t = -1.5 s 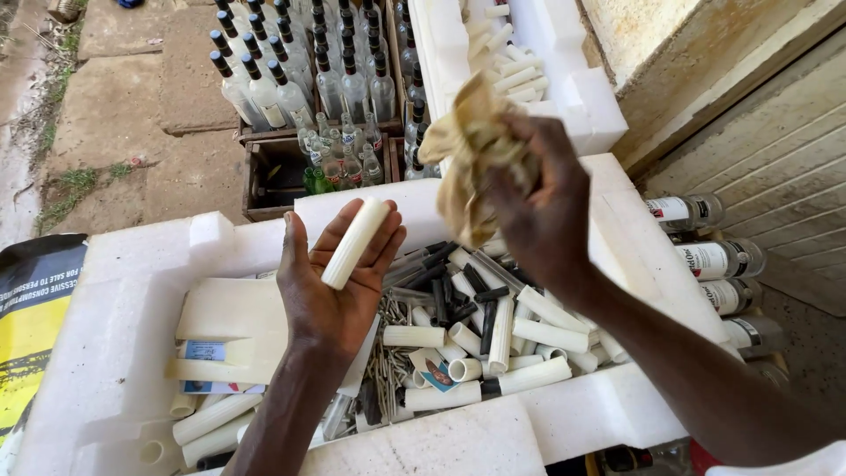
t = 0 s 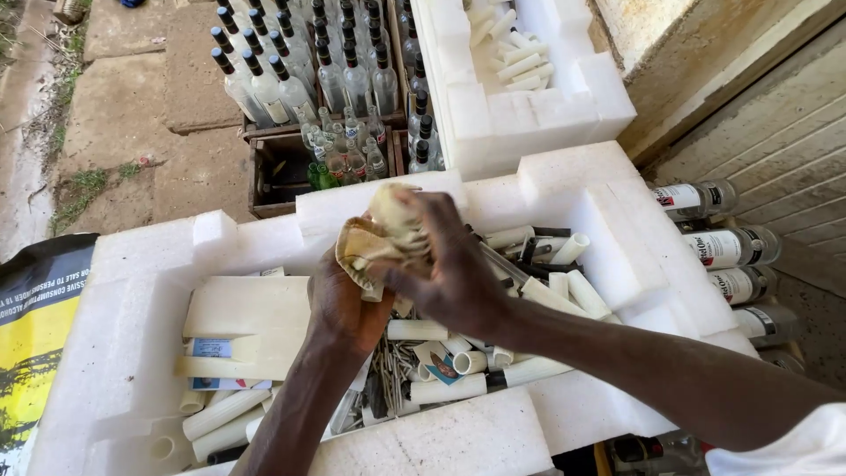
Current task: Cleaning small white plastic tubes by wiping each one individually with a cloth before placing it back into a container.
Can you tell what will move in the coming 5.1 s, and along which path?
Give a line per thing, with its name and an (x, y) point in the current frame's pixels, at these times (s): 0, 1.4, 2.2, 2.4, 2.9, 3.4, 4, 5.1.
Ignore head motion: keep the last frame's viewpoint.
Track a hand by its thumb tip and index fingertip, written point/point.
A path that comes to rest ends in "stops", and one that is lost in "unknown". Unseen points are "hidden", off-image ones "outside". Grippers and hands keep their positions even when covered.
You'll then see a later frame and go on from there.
beige cloth: (383, 238) (399, 203) (387, 221) (349, 280) (382, 211) (386, 244) (368, 244) (474, 178)
white plastic tube: (374, 284) (396, 277) (379, 276) (378, 232) (370, 274) (375, 288) (367, 298) (377, 262)
left hand: (369, 234)/(382, 213) (387, 235)/(405, 224) (365, 233)/(392, 217) (338, 233)/(397, 218) (338, 222)/(377, 208) (366, 243)/(379, 224) (349, 242)/(379, 228) (372, 236)/(388, 209)
right hand: (370, 274)/(391, 196) (400, 216)/(409, 168) (389, 238)/(392, 198) (350, 332)/(340, 286) (380, 234)/(367, 206) (398, 268)/(400, 215) (374, 282)/(365, 262) (502, 139)/(483, 128)

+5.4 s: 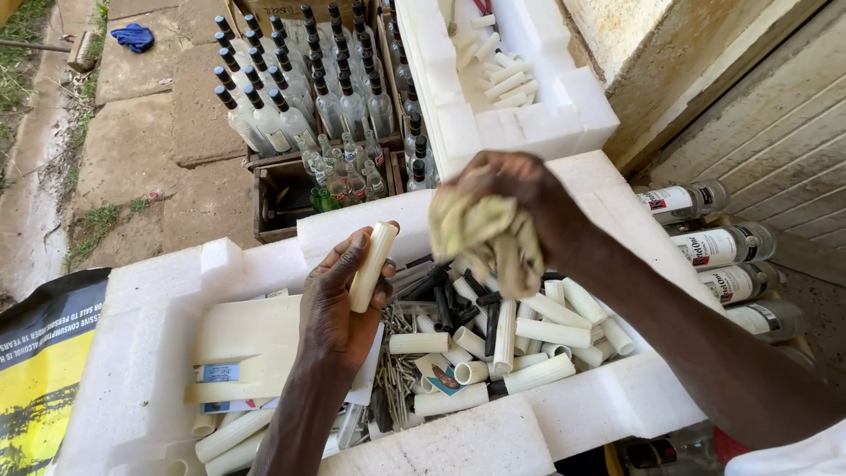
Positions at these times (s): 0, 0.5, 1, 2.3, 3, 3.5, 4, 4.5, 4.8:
beige cloth: (485, 234) (423, 277) (543, 147) hidden (457, 256) (456, 254) (367, 283) (357, 291) (453, 206)
white plastic tube: (371, 267) (382, 272) (510, 97) hidden hidden hidden hidden hidden hidden
white plastic tube: (555, 312) (555, 312) (555, 312) (535, 301) (409, 256) (389, 265) (377, 239) (378, 248) (373, 269)
left hand: (364, 238)/(376, 228) (384, 248)/(388, 248) (370, 247)/(379, 239) (399, 253)/(404, 248) (396, 248)/(407, 220) (376, 245)/(389, 213) (361, 240)/(370, 256) (352, 240)/(378, 230) (360, 247)/(386, 225)
right hand: (467, 178)/(447, 189) (398, 261)/(391, 253) (538, 93)/(543, 106) (527, 299)/(528, 284) (409, 240)/(399, 229) (421, 207)/(414, 214) (359, 312)/(349, 274) (353, 313)/(339, 290) (445, 172)/(451, 159)

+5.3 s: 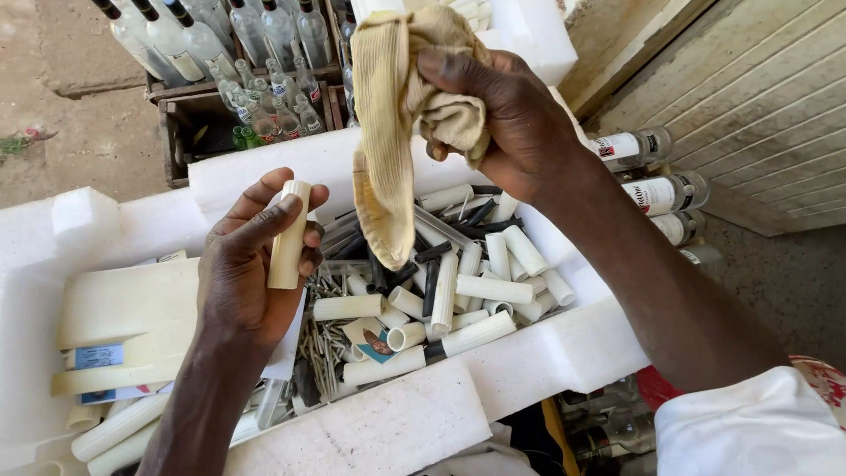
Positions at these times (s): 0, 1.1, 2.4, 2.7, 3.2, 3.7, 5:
beige cloth: (403, 112) (284, 214) (278, 278) (306, 210) (368, 134) (323, 211) (276, 257)
white plastic tube: (288, 234) (279, 261) (308, 211) (286, 257) (295, 237) (300, 241) hidden
left hand: (295, 205)/(288, 178) (241, 189)/(279, 187) (286, 199)/(302, 175) (279, 210)/(297, 207) (280, 214)/(310, 172) (292, 206)/(311, 174) (262, 216)/(295, 178)
right hand: (429, 66)/(413, 78) (275, 246)/(250, 203) (274, 311)/(252, 289) (299, 246)/(280, 210) (357, 152)/(345, 125) (297, 233)/(284, 185) (279, 290)/(243, 260)

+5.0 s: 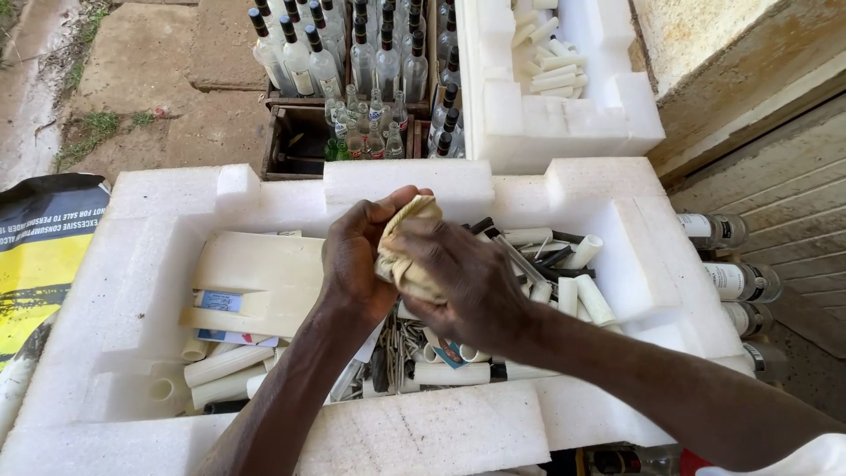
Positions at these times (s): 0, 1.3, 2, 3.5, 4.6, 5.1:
beige cloth: (407, 249) (433, 230) (454, 233) (392, 278) (407, 250) (431, 226)
white plastic tube: hidden (399, 256) (404, 244) (406, 220) (404, 216) (391, 247)
left hand: (386, 215)/(414, 191) (391, 211)/(410, 200) (415, 210)/(429, 193) (400, 212)/(413, 189) (391, 216)/(401, 193) (399, 214)/(417, 190)
right hand: (398, 277)/(387, 244) (420, 245)/(405, 214) (429, 242)/(430, 216) (384, 313)/(363, 302) (402, 269)/(397, 262) (422, 238)/(416, 226)

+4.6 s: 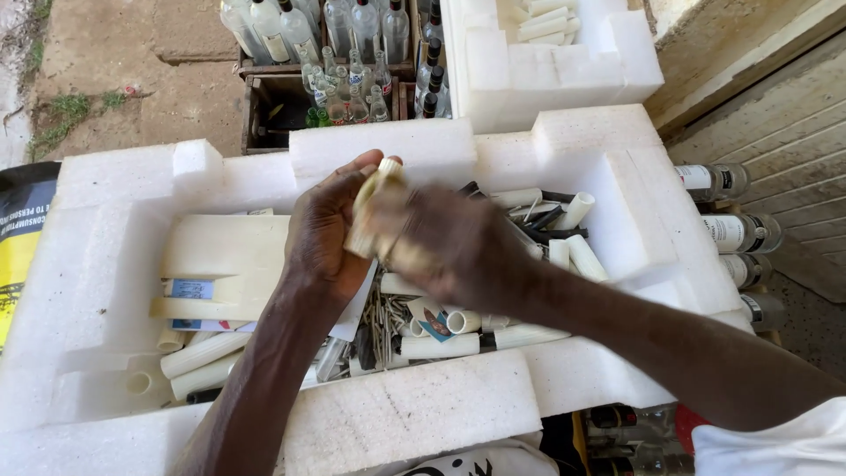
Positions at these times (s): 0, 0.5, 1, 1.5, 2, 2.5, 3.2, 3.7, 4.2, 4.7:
beige cloth: (383, 222) (409, 195) (413, 188) (433, 175) (425, 186) (386, 234) (429, 181) (434, 186) (404, 219) (381, 238)
white plastic tube: (383, 185) (371, 220) (371, 214) (382, 212) (380, 220) (395, 182) (377, 220) (383, 218) (375, 240) (397, 184)
left hand: (368, 186)/(379, 160) (375, 183)/(395, 155) (377, 174)/(395, 161) (386, 184)/(409, 154) (385, 183)/(401, 157) (378, 181)/(387, 158) (378, 181)/(390, 158) (386, 181)/(403, 161) (387, 176)/(398, 153) (387, 165)/(397, 162)
right hand: (381, 244)/(373, 236) (400, 209)/(391, 195) (405, 194)/(399, 179) (408, 188)/(422, 154) (420, 196)/(409, 176) (374, 271)/(371, 242) (420, 193)/(409, 162) (417, 195)/(418, 159) (401, 245)/(384, 226) (374, 270)/(360, 248)

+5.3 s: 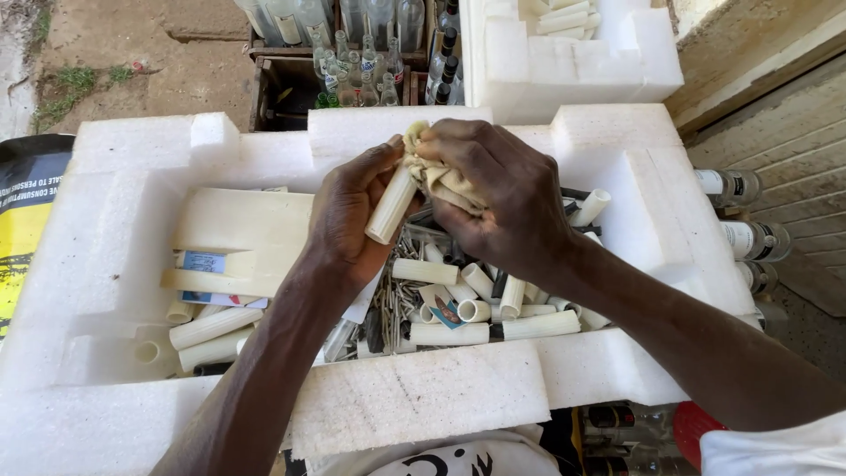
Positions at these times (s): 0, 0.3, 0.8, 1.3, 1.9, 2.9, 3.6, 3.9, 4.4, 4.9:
beige cloth: (440, 172) (416, 187) (442, 172) (425, 193) (406, 208) (396, 226) (423, 187) (438, 165) (448, 177) (400, 228)
white plastic tube: (393, 204) (384, 214) (395, 205) (388, 209) (388, 198) (414, 168) (384, 204) (391, 186) (400, 187) (412, 166)
left hand: (399, 149)/(417, 144) (391, 163)/(413, 143) (400, 157)/(421, 148) (403, 145)/(416, 139) (397, 157)/(406, 139) (396, 159)/(423, 145) (395, 155)/(419, 140) (378, 140)/(410, 128) (372, 140)/(413, 132) (371, 133)/(415, 132)
right hand: (428, 188)/(423, 146) (411, 205)/(406, 193) (420, 186)/(420, 151) (418, 208)/(409, 200) (403, 222)/(397, 211) (387, 259)/(382, 236) (418, 206)/(407, 185) (424, 185)/(420, 145) (451, 174)/(431, 155) (392, 266)/(386, 239)

